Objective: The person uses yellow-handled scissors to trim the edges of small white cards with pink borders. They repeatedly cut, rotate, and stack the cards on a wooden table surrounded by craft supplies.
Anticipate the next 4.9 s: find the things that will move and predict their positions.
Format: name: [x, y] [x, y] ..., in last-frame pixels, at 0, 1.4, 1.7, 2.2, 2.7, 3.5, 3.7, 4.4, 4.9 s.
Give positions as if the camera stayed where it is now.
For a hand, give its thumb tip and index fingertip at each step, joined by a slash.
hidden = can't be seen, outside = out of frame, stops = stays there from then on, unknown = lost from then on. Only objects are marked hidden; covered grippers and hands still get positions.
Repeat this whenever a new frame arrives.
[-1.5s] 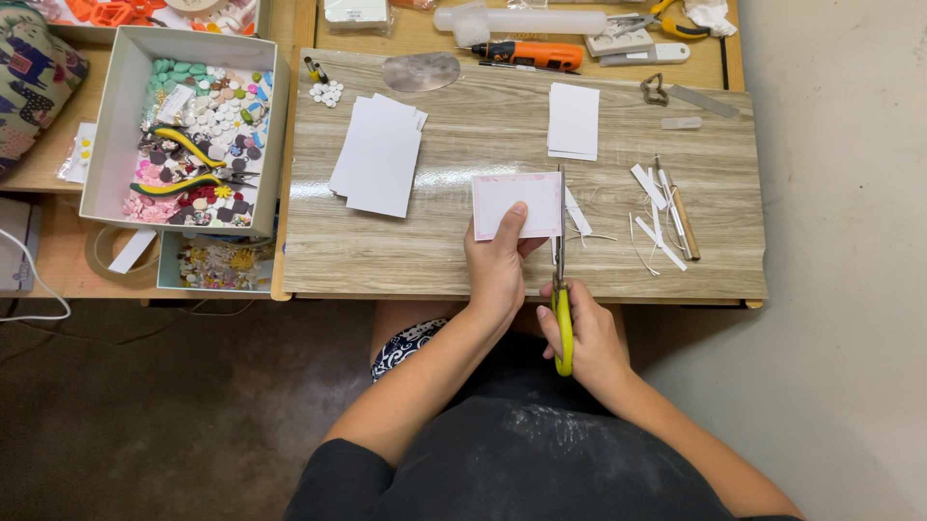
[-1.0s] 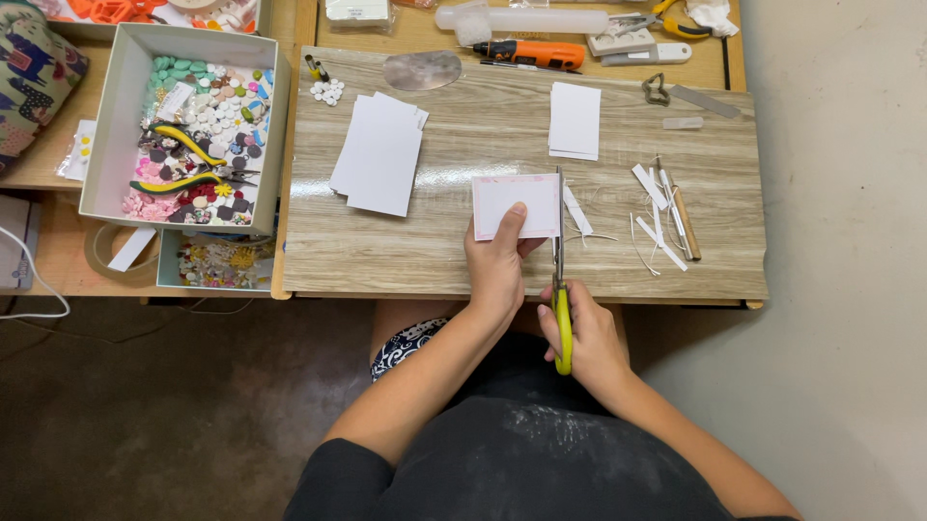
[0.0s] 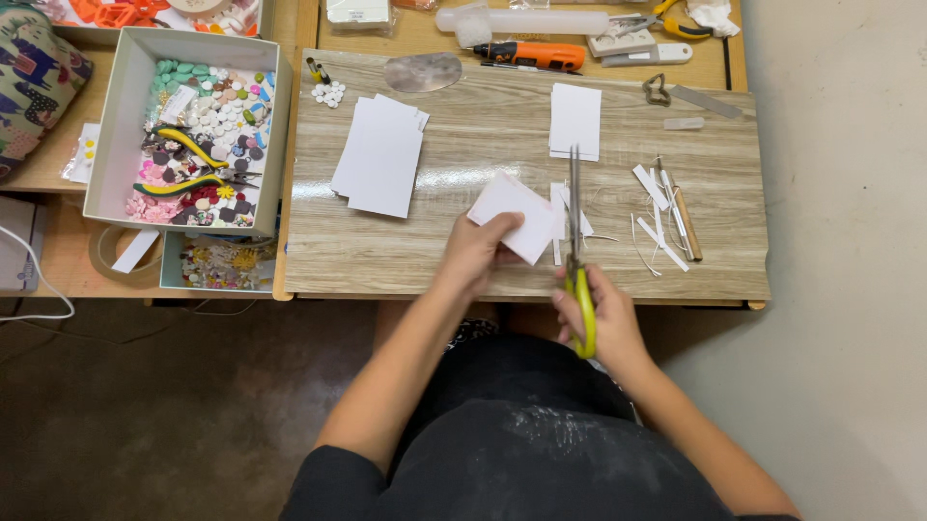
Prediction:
yellow-handled scissors: [577, 256] [615, 186] [614, 190] [588, 240] [566, 278] stops
white card with pink border: [514, 217] [534, 225] [533, 228] [505, 205] [511, 197] [517, 200] stops
white business card with black print: [514, 217] [534, 227] [533, 230] [505, 205] [511, 197] [517, 200] stops
left hand: [527, 215]/[514, 206] [535, 228]/[524, 223] [544, 228]/[526, 217] [515, 201]/[501, 196] [520, 193]/[505, 188] [526, 197]/[510, 191] stops
right hand: [555, 295]/[557, 276] [561, 229]/[581, 196] [559, 232]/[579, 199] [558, 292]/[563, 243] [543, 327]/[547, 274] [545, 319]/[548, 279] [543, 320]/[548, 279] [547, 319]/[547, 292] [547, 318]/[546, 297]

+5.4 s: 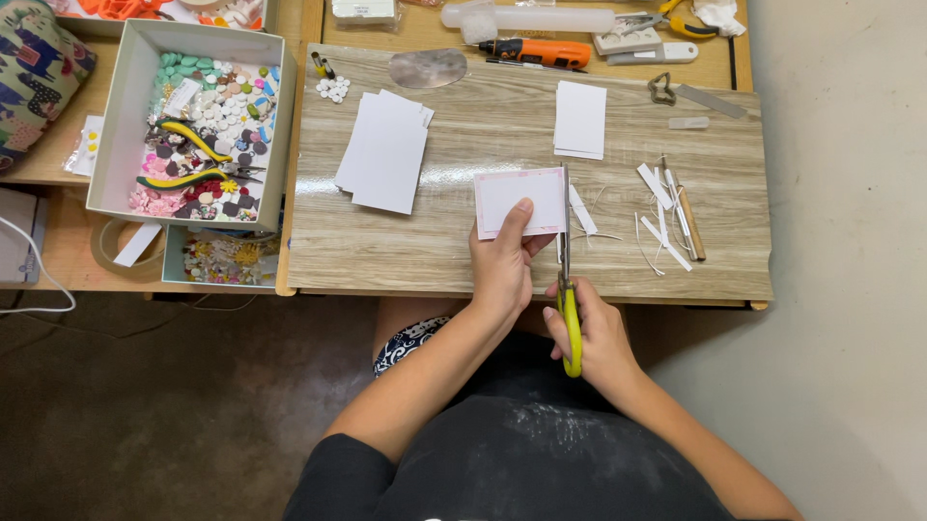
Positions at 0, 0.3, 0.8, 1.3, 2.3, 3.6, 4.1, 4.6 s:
yellow-handled scissors: [566, 272] [566, 271] [562, 270] [562, 268] [567, 277] [691, 265] [749, 271] [744, 283]
white card with pink border: [520, 203] [521, 203] [517, 204] [517, 211] [473, 195] [589, 180] [665, 176] [628, 173]
white business card with black print: [520, 203] [521, 203] [517, 204] [517, 211] [473, 195] [589, 180] [665, 176] [628, 173]
white paper offcut strips: [660, 217] [660, 217] [660, 217] [660, 217] [660, 217] [703, 213] [710, 221] [710, 221]
slim silver craft tool: [678, 207] [678, 207] [678, 207] [678, 207] [678, 207] [721, 211] stops
left hand: [529, 198]/[514, 193] [529, 198]/[513, 193] [524, 200]/[509, 194] [524, 208]/[507, 202] [480, 189]/[464, 186] [602, 173]/[585, 176] [675, 176]/[661, 175] [641, 171]/[625, 168]
right hand: [548, 313]/[549, 297] [549, 310]/[549, 297] [546, 311]/[548, 299] [546, 308]/[547, 295] [565, 313]/[570, 279] [662, 301]/[676, 269] [711, 300]/[734, 278] [711, 314]/[731, 293]

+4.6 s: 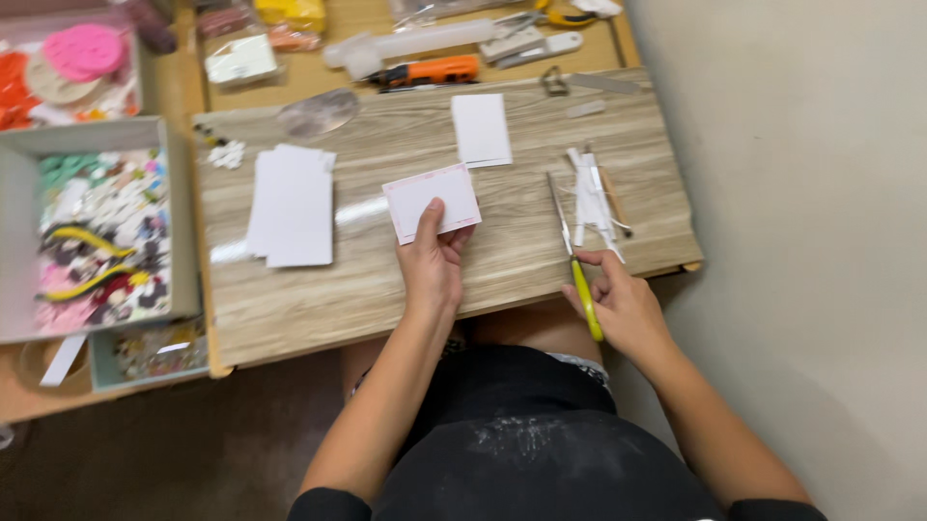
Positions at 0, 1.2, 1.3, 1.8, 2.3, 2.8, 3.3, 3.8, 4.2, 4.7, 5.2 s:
yellow-handled scissors: [572, 256] [496, 264] [486, 271] [419, 282] stops
white card with pink border: [432, 203] [381, 223] [371, 229] [312, 261] [328, 258] [346, 261] [400, 298] [400, 273] [384, 250] [372, 178] [382, 156]
white business card with black print: [432, 203] [381, 223] [371, 229] [312, 261] [329, 258] [346, 261] [351, 259] [356, 258] [359, 256] [340, 193] [328, 189]
left hand: [438, 198]/[429, 198] [387, 216]/[379, 221] [376, 224]/[368, 228] [314, 256]/[310, 259] [332, 254]/[326, 254] [350, 258]/[338, 257] [388, 293]/[386, 304] [341, 291]/[347, 263] [363, 255]/[363, 244] [328, 190]/[337, 186] [308, 191]/[316, 187]
right hand: [567, 291]/[577, 261] [502, 301]/[498, 261] [491, 308]/[486, 267] [451, 314]/[425, 285] [447, 316]/[423, 291] [422, 292]/[408, 273] [402, 281]/[405, 283] [397, 255]/[413, 255] [382, 240]/[391, 233] [376, 166]/[385, 160] [381, 149]/[392, 129]

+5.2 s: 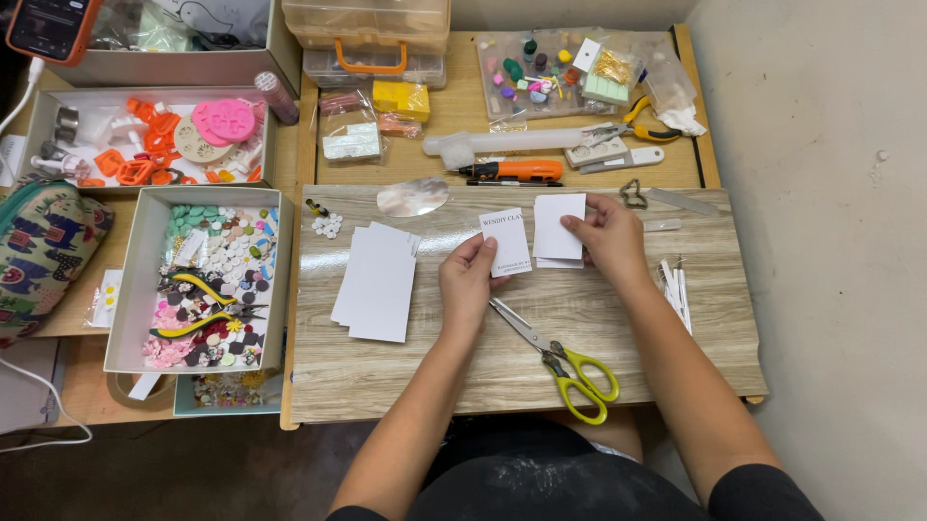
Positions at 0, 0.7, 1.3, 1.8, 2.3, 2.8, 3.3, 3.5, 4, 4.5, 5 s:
white business card with black print: [505, 242] [510, 260] [467, 299] [445, 302] [440, 306] [467, 307] hidden hidden hidden [520, 326] [521, 321]
white card with pink border: [381, 285] [381, 285] [381, 285] [381, 285] [385, 282] [429, 293] [520, 302] [531, 303] [514, 316] [524, 307] [524, 308]
left hand: [491, 240]/[494, 235] [497, 255]/[500, 250] [436, 313]/[429, 295] [402, 330]/[349, 301] [395, 328]/[342, 296] [434, 342]/[400, 311] [532, 358]/[509, 319] [542, 361]/[525, 334] [520, 346]/[518, 339] [511, 333]/[508, 329] [516, 330]/[506, 328]
right hand: [562, 222]/[576, 204] [566, 229]/[572, 214] [483, 298]/[481, 284] [463, 301]/[463, 282] [456, 305]/[457, 286] [477, 309]/[477, 290] [546, 316]/[543, 306] [550, 322]/[551, 312] [533, 334]/[527, 314] [532, 334]/[540, 314] [537, 332]/[564, 302]

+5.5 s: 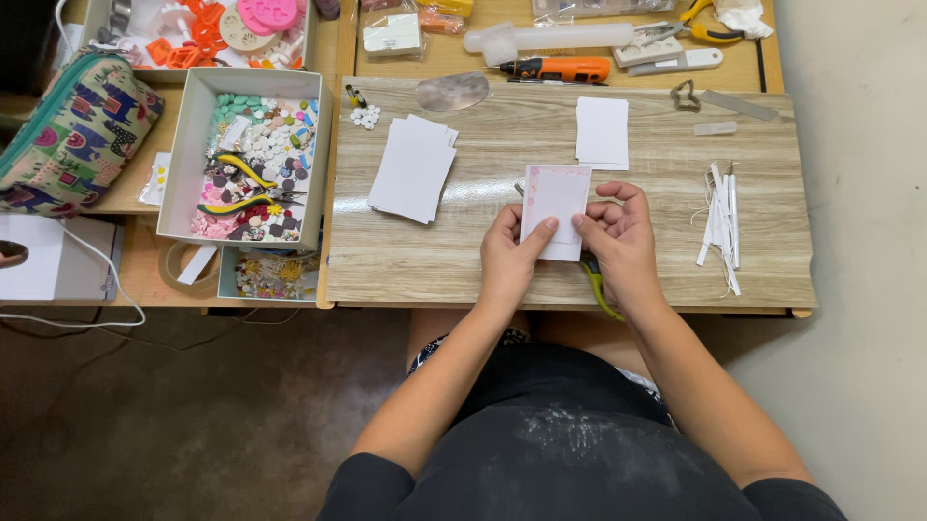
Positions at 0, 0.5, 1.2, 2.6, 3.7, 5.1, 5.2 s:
yellow-handled scissors: [582, 258] [582, 258] [582, 258] [582, 258] [604, 267] [599, 288] [597, 288]
white business card with black print: [559, 208] [557, 211] [557, 215] [541, 237] [521, 212] stops
white card with pink border: [555, 213] [556, 215] [557, 219] [548, 236] [529, 209] [535, 214] [535, 214]
left hand: [552, 220]/[539, 221] [557, 224]/[543, 221] [554, 212]/[545, 210] [552, 237]/[533, 229] [536, 209]/[515, 206] [543, 210]/[520, 211] [544, 211]/[520, 211]
right hand: [575, 217]/[603, 192] [576, 210]/[597, 186] [577, 213]/[588, 195] [567, 244]/[572, 206] [607, 308]/[630, 278] [600, 348]/[583, 295] [599, 346]/[582, 294]

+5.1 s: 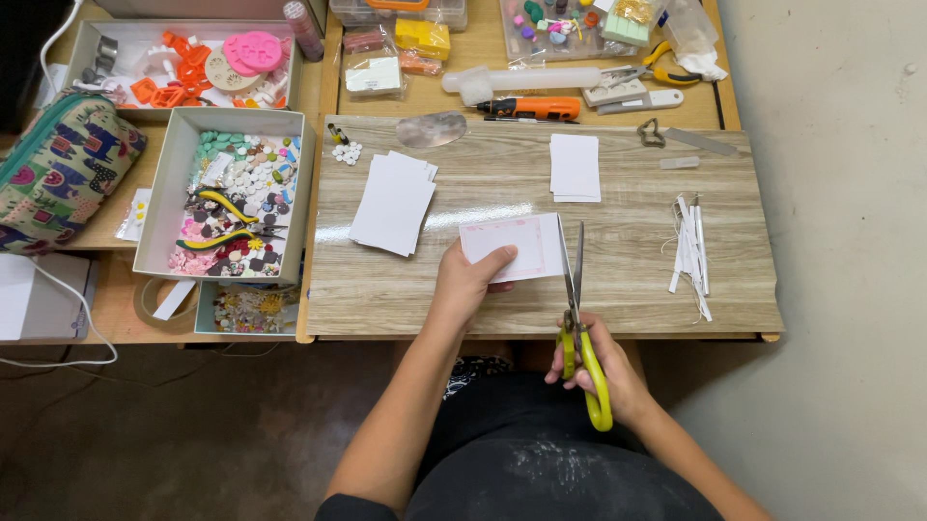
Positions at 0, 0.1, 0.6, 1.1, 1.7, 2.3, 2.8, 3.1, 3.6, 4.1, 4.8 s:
left hand: [519, 244]/[497, 244] [519, 244]/[497, 244] [528, 244]/[508, 242] [531, 250]/[513, 247] stops
right hand: [579, 377]/[562, 324] [577, 376]/[561, 324] [567, 378]/[558, 325] [565, 373]/[557, 324] [566, 370]/[552, 319] [567, 370]/[553, 318] [565, 370]/[553, 319] [563, 368]/[555, 322] [559, 365]/[556, 321] stops

